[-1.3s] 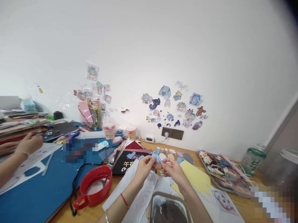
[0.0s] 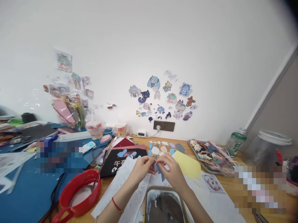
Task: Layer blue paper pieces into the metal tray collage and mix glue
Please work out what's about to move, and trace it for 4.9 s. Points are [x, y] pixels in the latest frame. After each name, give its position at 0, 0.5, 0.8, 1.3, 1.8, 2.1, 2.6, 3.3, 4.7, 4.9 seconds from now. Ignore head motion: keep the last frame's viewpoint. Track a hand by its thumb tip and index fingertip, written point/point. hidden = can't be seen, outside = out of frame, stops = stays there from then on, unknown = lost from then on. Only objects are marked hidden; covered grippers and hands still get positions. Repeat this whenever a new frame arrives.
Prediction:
narrow blue paper cutout: [161, 172] [158, 171] [158, 171] [153, 162] [145, 156] [137, 153] [138, 153] [141, 157] [155, 209] [154, 208]
narrow pale blue paper template: hidden hidden hidden hidden [149, 166] [154, 168] [163, 155] [191, 123] stops
left hand: [157, 158]/[155, 163] [156, 157]/[155, 162] [157, 159]/[156, 162] [154, 159]/[153, 162] [142, 151]/[143, 153] [135, 149]/[135, 150] [137, 149]/[135, 149] [142, 149]/[138, 151] [131, 164]/[134, 166] [128, 179]/[131, 183]
right hand: [159, 162]/[156, 163] [159, 164]/[156, 162] [159, 163]/[158, 165] [157, 169]/[154, 170] [156, 172]/[152, 174] [159, 168]/[158, 169] [166, 155]/[168, 147] [192, 118]/[195, 117] [154, 188]/[152, 187] [155, 168]/[155, 171]

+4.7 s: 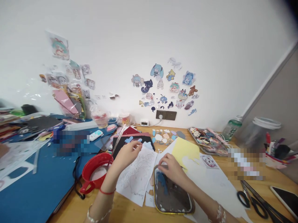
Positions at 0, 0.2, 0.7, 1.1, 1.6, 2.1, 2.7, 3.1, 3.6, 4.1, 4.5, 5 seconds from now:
small white oval paper piece: hidden hidden hidden hidden hidden [152, 159] [157, 160] [169, 149] [172, 147] [173, 153] [177, 179] [176, 179]
left hand: [142, 147]/[143, 149] [139, 159]/[141, 163] [134, 158]/[139, 157] [140, 165]/[147, 161] [142, 157]/[144, 158] [152, 160]/[153, 161] [156, 160]/[156, 163] [165, 150]/[164, 152] [167, 147]/[166, 150] [170, 156]/[168, 158] [172, 180]/[172, 179] [147, 148]/[146, 149]
right hand: [161, 166]/[159, 165] [161, 151]/[161, 153] [146, 151]/[147, 148] [143, 151]/[144, 149] [142, 151]/[143, 151] [154, 159]/[151, 162] [160, 152]/[158, 154] [166, 150]/[165, 149] [172, 146]/[171, 149] [188, 140]/[188, 143] [183, 143]/[183, 146] [168, 153]/[166, 154]

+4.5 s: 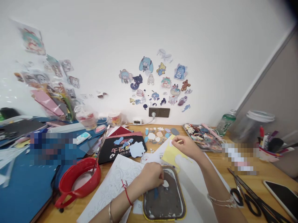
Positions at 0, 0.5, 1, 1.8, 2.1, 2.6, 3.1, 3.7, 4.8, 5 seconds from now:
small white oval paper piece: [165, 183] [163, 183] [163, 183] [163, 183] [163, 183] [163, 183] [163, 183] [163, 183] [163, 183] [159, 172]
large dark blue paper cutout: hidden hidden hidden [146, 144] [147, 141] [148, 148] [141, 138] [154, 154] [180, 180] [172, 188]
large pale blue paper template: [137, 149] [137, 149] [138, 149] [148, 141] [148, 141] [150, 147] [158, 138] [160, 142] [157, 150] [157, 150]
left hand: [163, 182]/[163, 181] [136, 148]/[136, 150] [134, 150]/[134, 140] [147, 140]/[145, 138] [150, 143]/[148, 141] [151, 147]/[148, 149] [136, 134]/[131, 140] [149, 147]/[144, 151] [161, 180]/[164, 179] [157, 170]/[158, 171]
right hand: [173, 142]/[173, 145] [159, 153]/[157, 154] [160, 153]/[156, 153] [148, 151]/[148, 144] [149, 151]/[148, 146] [151, 151]/[150, 150] [166, 137]/[167, 142] [161, 143]/[157, 143] [182, 172]/[182, 169] [176, 180]/[175, 174]

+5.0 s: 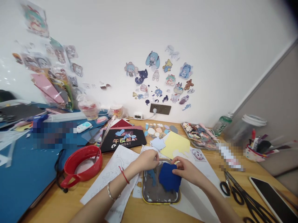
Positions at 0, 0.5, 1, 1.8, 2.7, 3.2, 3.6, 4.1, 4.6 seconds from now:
small white oval paper piece: [159, 163] [155, 154] [155, 155] [160, 162] hidden hidden hidden [160, 164] [159, 169]
large dark blue paper cutout: [169, 177] [163, 186] [160, 184] [162, 184] [164, 185] [164, 185] [165, 187] [165, 185] [160, 183]
left hand: [157, 161]/[158, 162] [154, 154]/[153, 154] [154, 155]/[155, 156] [158, 160]/[158, 162] [154, 158]/[155, 159] [154, 158]/[154, 159] [154, 158]/[154, 159] [158, 162]/[158, 164] [157, 159]/[158, 160]
right hand: [174, 171]/[173, 166] [173, 181]/[170, 181] [162, 197]/[154, 180] [164, 176]/[160, 168] [167, 193]/[168, 177] [165, 197]/[165, 174] [163, 196]/[167, 177] [167, 195]/[172, 181] [166, 173]/[171, 172]

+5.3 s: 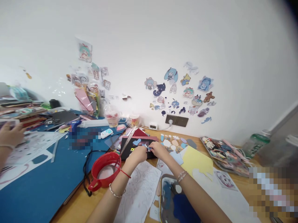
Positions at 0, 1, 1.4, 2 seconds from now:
small blue paper piece: [149, 148] [173, 155] [172, 157] [178, 153]
small pale paper template: hidden [174, 155] [172, 157] [184, 152]
left hand: [144, 153]/[146, 155] [175, 162]/[173, 166] [173, 165]/[168, 169] [177, 153]/[175, 159]
right hand: [148, 149]/[148, 146] [175, 162]/[173, 162] [173, 163]/[172, 167] [189, 150]/[189, 153]

